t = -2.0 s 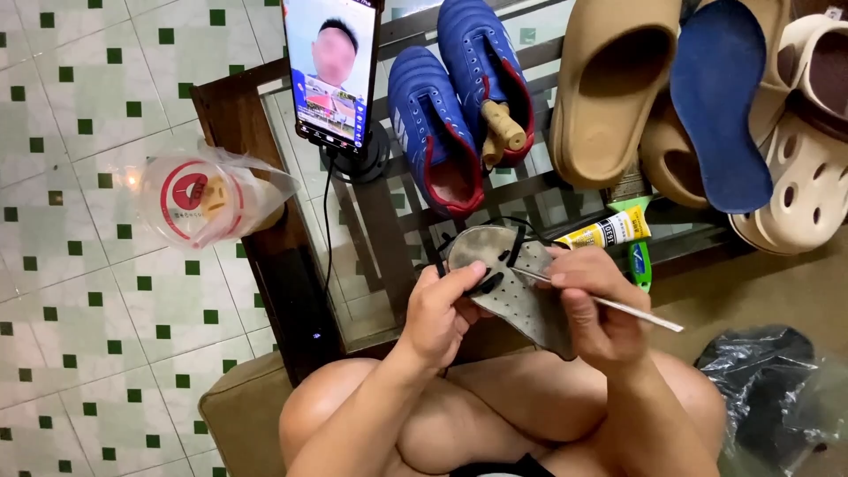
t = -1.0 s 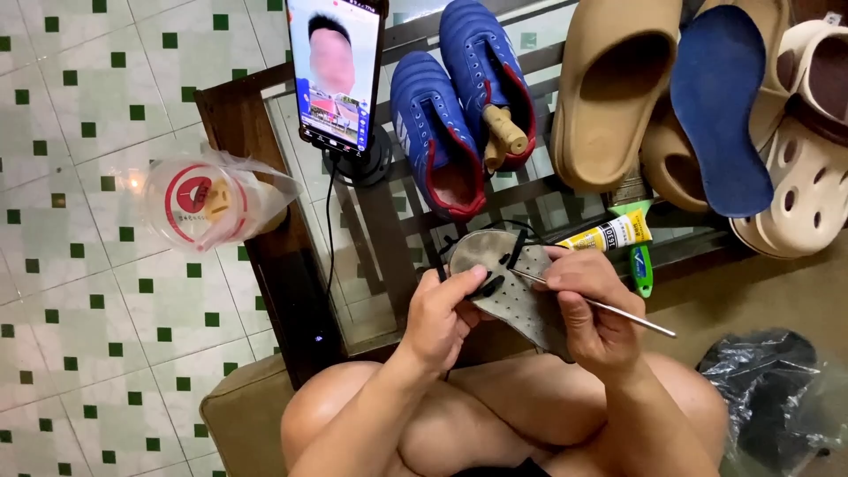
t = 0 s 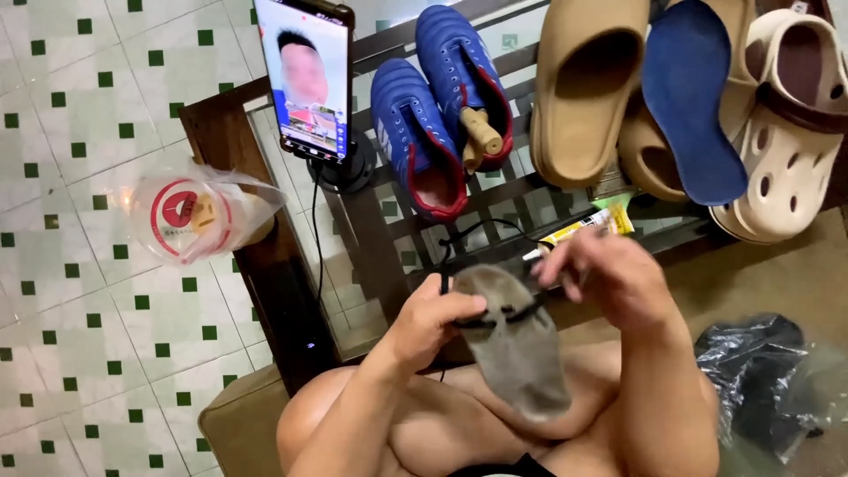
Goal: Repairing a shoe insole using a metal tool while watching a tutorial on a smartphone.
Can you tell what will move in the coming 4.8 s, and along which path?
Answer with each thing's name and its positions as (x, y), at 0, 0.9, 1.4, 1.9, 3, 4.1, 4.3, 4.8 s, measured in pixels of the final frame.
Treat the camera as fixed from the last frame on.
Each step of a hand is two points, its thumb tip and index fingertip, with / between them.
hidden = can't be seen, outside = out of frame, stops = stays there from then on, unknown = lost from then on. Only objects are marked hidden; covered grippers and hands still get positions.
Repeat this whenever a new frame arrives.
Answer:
grey perforated insole: (511, 341) (423, 333) (424, 259) (390, 258) (416, 273) (472, 297) (473, 296) (478, 291)
metal tweezers: (578, 254) (537, 237) (551, 121) (470, 106) (518, 183) (556, 290) (556, 287) (560, 283)
black shoelace: (525, 310) (443, 275) (447, 186) (412, 166) (396, 233) (460, 265) (464, 263) (473, 259)
left hand: (504, 288)/(496, 297) (405, 289)/(411, 296) (392, 220)/(394, 226) (353, 213)/(341, 218) (368, 229)/(373, 237) (436, 263)/(448, 274) (440, 260)/(455, 271) (446, 258)/(463, 265)
right hand: (596, 232)/(595, 272) (535, 233)/(530, 270) (527, 133)/(524, 173) (453, 135)/(439, 127) (499, 170)/(474, 172) (524, 287)/(506, 273) (526, 286)/(508, 270) (530, 278)/(510, 268)

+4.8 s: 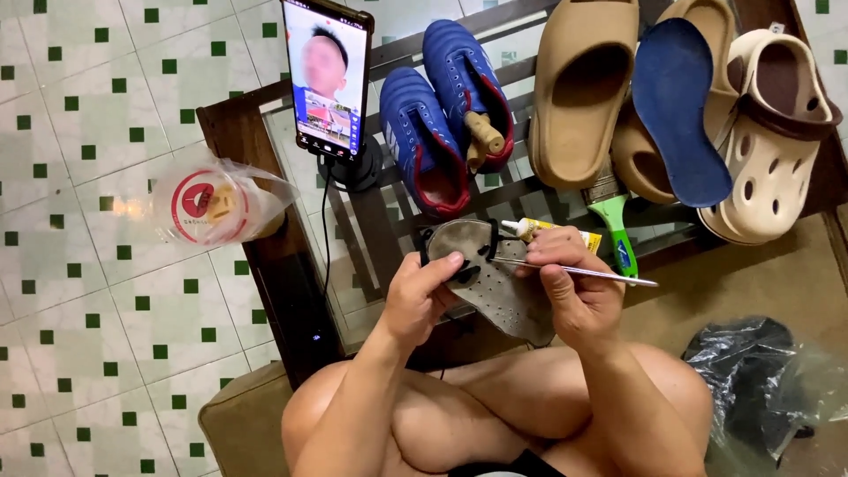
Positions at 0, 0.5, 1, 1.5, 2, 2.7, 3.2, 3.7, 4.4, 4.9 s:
metal tweezers: (575, 270) (575, 279) (567, 294) (578, 275) (576, 279) (583, 274) (578, 273) (572, 281) (578, 274) (574, 282)
right hand: (547, 265)/(526, 257) (543, 273)/(521, 264) (525, 280)/(509, 271) (547, 272)/(529, 260) (545, 273)/(527, 267) (553, 270)/(532, 262) (549, 268)/(529, 262) (537, 273)/(518, 267) (550, 271)/(530, 262) (545, 275)/(524, 268)

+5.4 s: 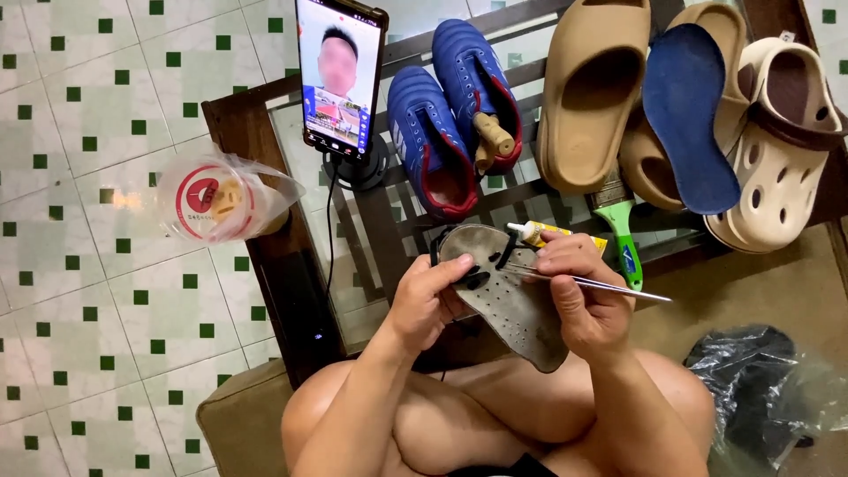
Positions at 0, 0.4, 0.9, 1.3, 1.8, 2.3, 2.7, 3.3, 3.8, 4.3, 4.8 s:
metal tweezers: (587, 281) (585, 286) (577, 295) (585, 283) (586, 283) (593, 283) (589, 284) (584, 294) (591, 288) (589, 289) (584, 294)
left hand: (472, 251)/(480, 263) (472, 253)/(482, 264) (473, 255)/(484, 270) (492, 277)/(489, 268) (507, 276)/(495, 281) (511, 273)/(493, 285) (508, 273)/(497, 289) (507, 273)/(494, 294) (510, 278)/(496, 296) (505, 279)/(497, 294) (512, 276)/(492, 299)
right hand: (561, 276)/(536, 269) (555, 278)/(533, 274) (540, 286)/(522, 280) (554, 276)/(535, 267) (556, 273)/(539, 261) (561, 272)/(542, 263) (556, 275)/(538, 269) (545, 282)/(530, 273) (560, 279)/(538, 269) (559, 278)/(537, 271) (549, 284)/(530, 274)

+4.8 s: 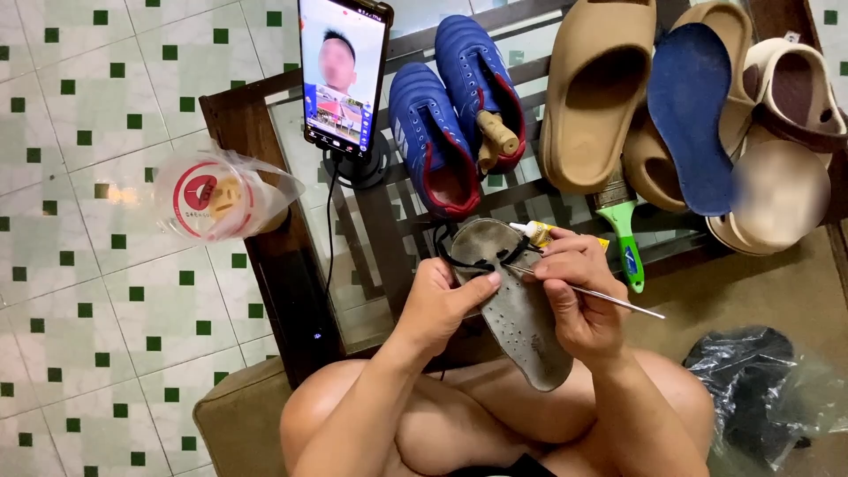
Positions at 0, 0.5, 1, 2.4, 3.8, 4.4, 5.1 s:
right hand: (550, 281)/(531, 271) (567, 276)/(547, 266) (567, 271)/(546, 265) (569, 270)/(548, 260) (544, 275)/(530, 267) (572, 272)/(550, 265) (550, 279)/(534, 272)

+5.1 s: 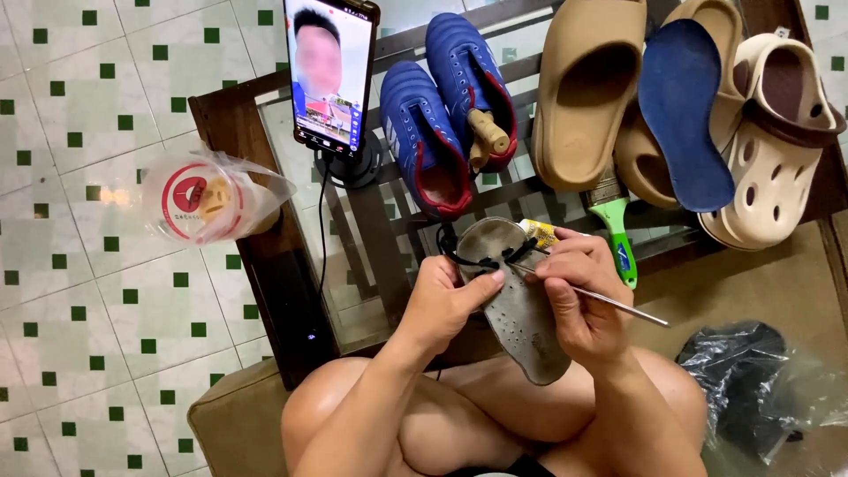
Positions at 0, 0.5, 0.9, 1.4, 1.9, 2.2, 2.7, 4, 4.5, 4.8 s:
grey perforated insole: (515, 299) (519, 300) (517, 298) (517, 297) (515, 296) (513, 295) (509, 292) (525, 260) (520, 270) (517, 299)
metal tweezers: (590, 294) (604, 284) (601, 286) (599, 286) (595, 289) (589, 300) (596, 284) (627, 259) (608, 252) (591, 259)
black shoelace: (509, 254) (510, 255) (509, 254) (509, 253) (509, 252) (506, 252) (501, 252) (525, 235) (517, 238) (506, 250)
left hand: (513, 269)/(499, 294) (511, 272)/(503, 290) (509, 273)/(507, 280) (507, 272)/(507, 277) (505, 272)/(506, 277) (503, 272)/(504, 282) (498, 274)/(498, 276) (389, 194)/(349, 136) (515, 270)/(507, 231) (515, 273)/(510, 258)
right hand: (549, 279)/(532, 273) (573, 271)/(553, 264) (568, 273)/(547, 269) (566, 272)/(544, 267) (562, 276)/(542, 269) (545, 284)/(528, 274) (563, 271)/(543, 261) (604, 241)/(583, 245) (601, 242)/(577, 248) (574, 248)/(554, 253)

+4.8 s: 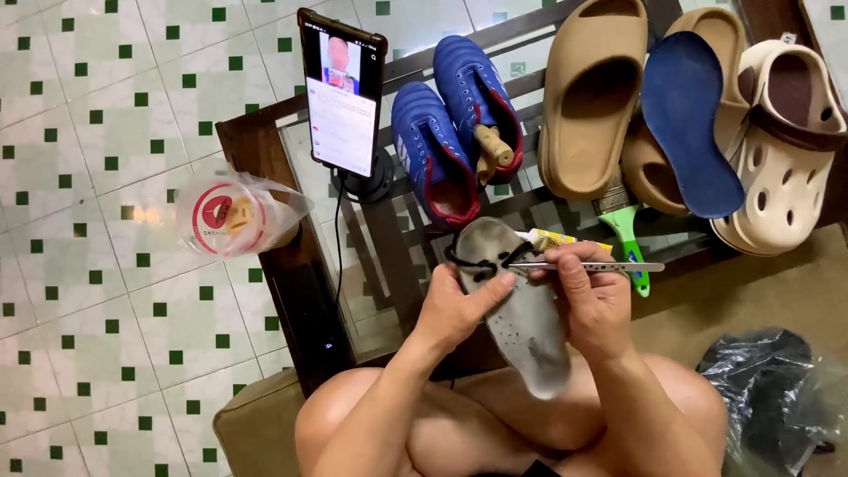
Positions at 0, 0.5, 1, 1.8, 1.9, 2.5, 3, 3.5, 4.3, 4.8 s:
grey perforated insole: (515, 306) (511, 292) (501, 290) (501, 285) (500, 284) (498, 284) (497, 285) (497, 284) (500, 277) (497, 274)
metal tweezers: (586, 266) (593, 272) (586, 276) (585, 276) (585, 276) (585, 276) (584, 277) (583, 276) (595, 281) (592, 284)
black shoelace: (504, 258) (495, 257) (493, 249) (491, 247) (492, 247) (493, 248) (492, 249) (492, 248) (489, 243) (487, 243)
left hand: (512, 281)/(508, 267) (507, 272)/(499, 255) (500, 264)/(494, 256) (493, 259)/(496, 261) (494, 257)/(497, 259) (482, 244)/(483, 284) (483, 240)/(483, 283) (481, 243)/(476, 290) stops

